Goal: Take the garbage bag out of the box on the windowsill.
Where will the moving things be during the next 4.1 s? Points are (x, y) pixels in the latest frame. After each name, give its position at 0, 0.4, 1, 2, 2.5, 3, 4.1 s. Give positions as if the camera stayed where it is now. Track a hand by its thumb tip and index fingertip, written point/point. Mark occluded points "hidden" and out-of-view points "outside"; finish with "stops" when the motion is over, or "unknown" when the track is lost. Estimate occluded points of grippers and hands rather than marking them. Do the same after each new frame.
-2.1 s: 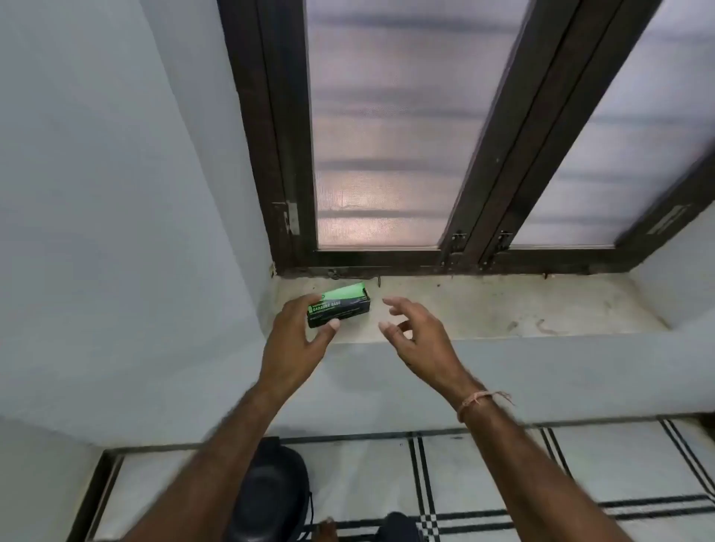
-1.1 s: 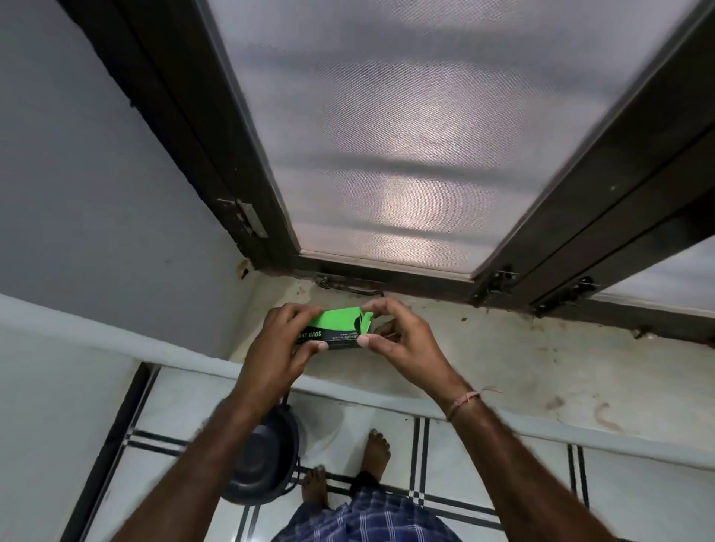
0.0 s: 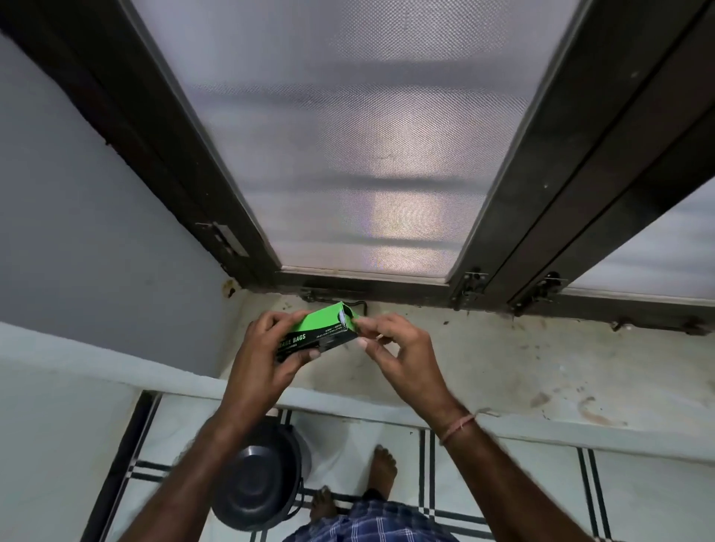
green and black garbage bag box: (316, 331) (311, 328) (316, 316) (289, 338) stops
black garbage bag roll: hidden hidden (368, 334) (337, 362) (288, 387) (249, 422) (233, 438)
black garbage bag: hidden hidden hidden hidden (322, 376) (293, 430) (286, 434)
left hand: (318, 350)/(308, 311) (314, 348)/(305, 308) (304, 332)/(321, 284) (320, 330)/(342, 328) (293, 345)/(322, 346) (256, 380)/(289, 374) (234, 394)/(278, 392)
right hand: (361, 338)/(356, 318) (364, 325)/(358, 331) (355, 338)/(352, 313) (349, 333)/(353, 351) (310, 347)/(307, 356) (283, 379)/(278, 388) (290, 400)/(289, 410)

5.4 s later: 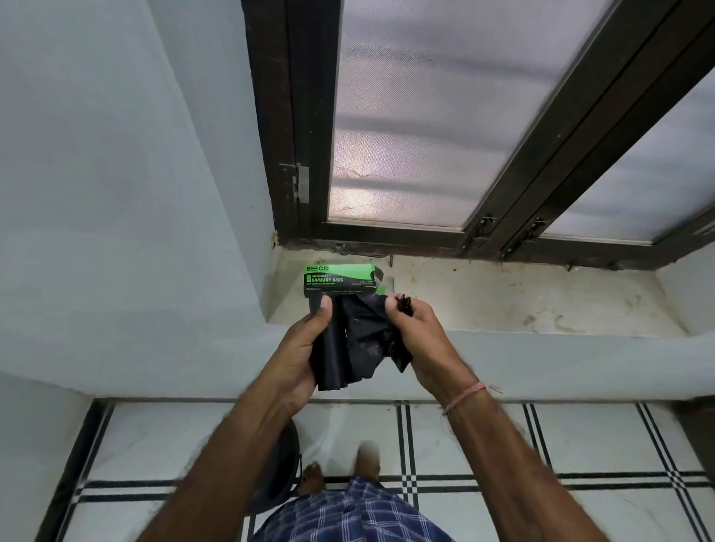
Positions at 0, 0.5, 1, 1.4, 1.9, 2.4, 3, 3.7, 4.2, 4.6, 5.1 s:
green and black garbage bag box: (340, 279) (340, 279) (340, 279) (340, 279) (340, 279) (340, 279) (340, 279) (345, 280) (348, 274) (355, 278) (360, 281)
black garbage bag roll: (327, 344) (335, 347) (347, 349) (368, 341) (382, 319) (368, 312) (378, 293) (417, 272) (420, 282) (423, 273) (411, 276)
black garbage bag: (377, 333) (381, 337) (393, 344) (414, 341) (426, 321) (439, 300) (434, 317) (460, 302) (456, 280) (461, 285) (444, 295)
left hand: (331, 297)/(354, 305) (338, 300)/(359, 309) (352, 299)/(368, 304) (365, 295)/(388, 305) (363, 276)/(408, 279) (354, 270)/(381, 282) (373, 265)/(362, 268) (346, 296)/(336, 261) (348, 286)/(340, 258) (354, 292)/(350, 262) (363, 300)/(355, 267)
right hand: (382, 298)/(368, 311) (385, 305)/(374, 315) (373, 327)/(379, 341) (402, 313)/(392, 331) (422, 286)/(400, 295) (437, 269)/(435, 282) (401, 303)/(395, 295) (438, 274)/(434, 265) (431, 285)/(426, 269) (436, 273)/(430, 259) (422, 274)/(412, 264)

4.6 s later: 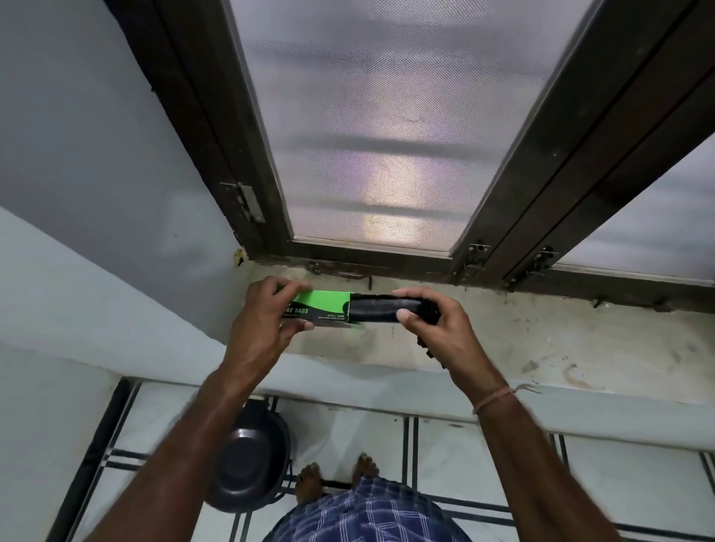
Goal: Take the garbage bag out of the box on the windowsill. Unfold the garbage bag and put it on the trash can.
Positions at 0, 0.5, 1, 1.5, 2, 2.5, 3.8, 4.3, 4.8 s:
black garbage bag roll: (387, 310) (370, 313) hidden hidden hidden hidden hidden hidden hidden
black garbage bag: (430, 327) (406, 339) (398, 325) (386, 327) (384, 329) (377, 326) (302, 399) (127, 514) outside
left hand: (310, 323)/(309, 289) (318, 334)/(314, 295) (316, 333)/(303, 300) (321, 338)/(312, 301) (314, 335)/(302, 299) (314, 332)/(304, 293) (314, 392)/(302, 382) (108, 494)/(97, 491) outside
right hand: (403, 311)/(398, 294) (382, 312)/(375, 297) (378, 314)/(382, 299) (358, 319)/(376, 293) (363, 317)/(366, 295) (355, 314)/(357, 299) (316, 342)/(287, 354) (137, 496)/(144, 504) outside

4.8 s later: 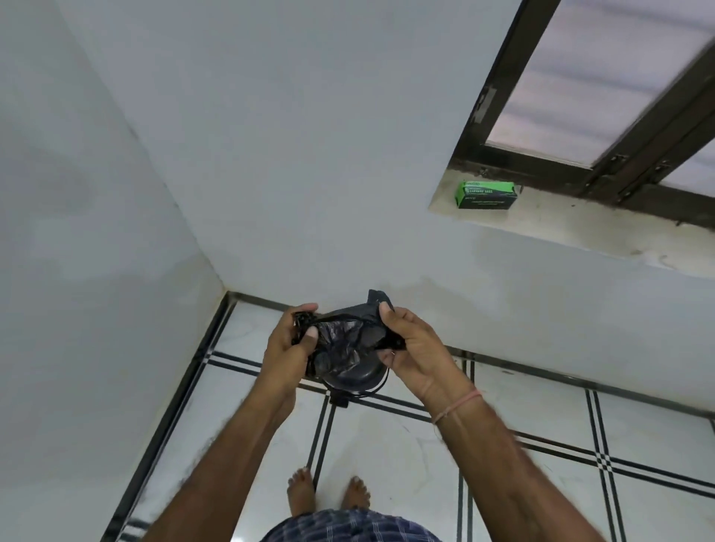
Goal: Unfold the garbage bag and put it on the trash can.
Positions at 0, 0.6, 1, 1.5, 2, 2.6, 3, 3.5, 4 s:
black garbage bag: (347, 335) (376, 380) (367, 393) (354, 368) (340, 360) (326, 343) (311, 337) (316, 339) (328, 341)
left hand: (315, 329)/(319, 307) (353, 347)/(357, 360) (349, 343)/(356, 360) (326, 332)/(336, 345) (323, 331)/(312, 345) (305, 323)/(303, 332) (294, 316)/(305, 318) (311, 325)/(327, 332) (290, 322)/(307, 335)
right hand: (376, 307)/(384, 317) (406, 337)/(403, 341) (384, 343)/(377, 340) (377, 336)/(378, 343) (371, 334)/(365, 335) (360, 349)/(356, 346) (355, 346)/(335, 364) (320, 343)/(324, 351) (366, 326)/(345, 333)

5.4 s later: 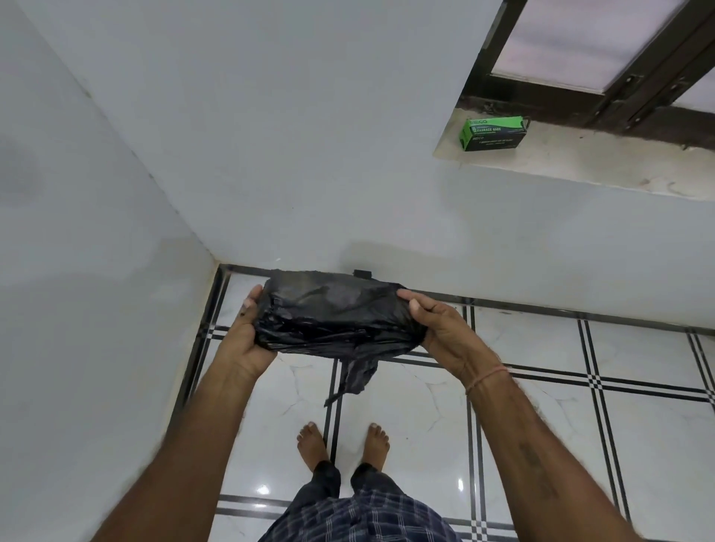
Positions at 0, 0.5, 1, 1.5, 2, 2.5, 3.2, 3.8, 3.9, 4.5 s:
black garbage bag: (340, 317) (343, 327) (346, 320) (334, 320) (357, 300) (347, 311) (354, 319) (358, 321) stops
left hand: (258, 297)/(270, 288) (283, 299)/(280, 285) (300, 301)/(284, 286) (279, 290)/(294, 293) (315, 287)/(325, 286) (319, 301)/(325, 301) (306, 296)/(315, 305) (332, 292)/(337, 298) (324, 293)/(331, 298) (337, 302)/(337, 308)
right hand: (407, 306)/(395, 298) (378, 304)/(377, 292) (375, 303)/(387, 277) (373, 308)/(378, 306) (415, 282)/(397, 284) (379, 292)/(367, 301) (395, 310)/(393, 312) (393, 315)/(387, 313) (395, 315)/(389, 308) (396, 298)/(386, 306)

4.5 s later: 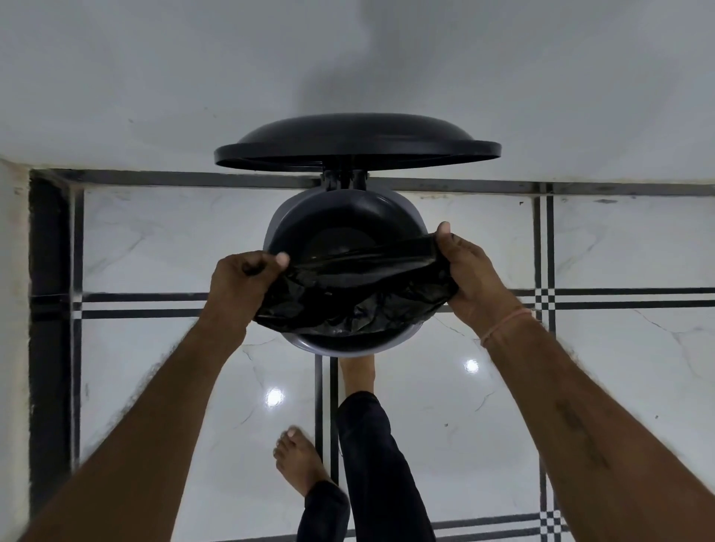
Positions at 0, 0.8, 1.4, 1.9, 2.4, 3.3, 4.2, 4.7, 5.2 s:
black garbage bag: (357, 289) (345, 284) (341, 282) (346, 263) (348, 243) (352, 268) stops
left hand: (287, 252)/(291, 269) (328, 251)/(330, 244) (276, 216)/(291, 228) (270, 228)/(291, 208) (278, 207)/(297, 204) (259, 305)/(275, 299) (287, 344)/(281, 337) (274, 316)/(285, 313) (282, 312)/(288, 309)
right hand: (441, 224)/(417, 246) (388, 223)/(381, 230) (408, 234)/(406, 233) (426, 224)/(413, 211) (419, 181)/(397, 205) (441, 283)/(430, 270) (434, 330)/(435, 321) (452, 289)/(411, 294) (418, 289)/(412, 290)

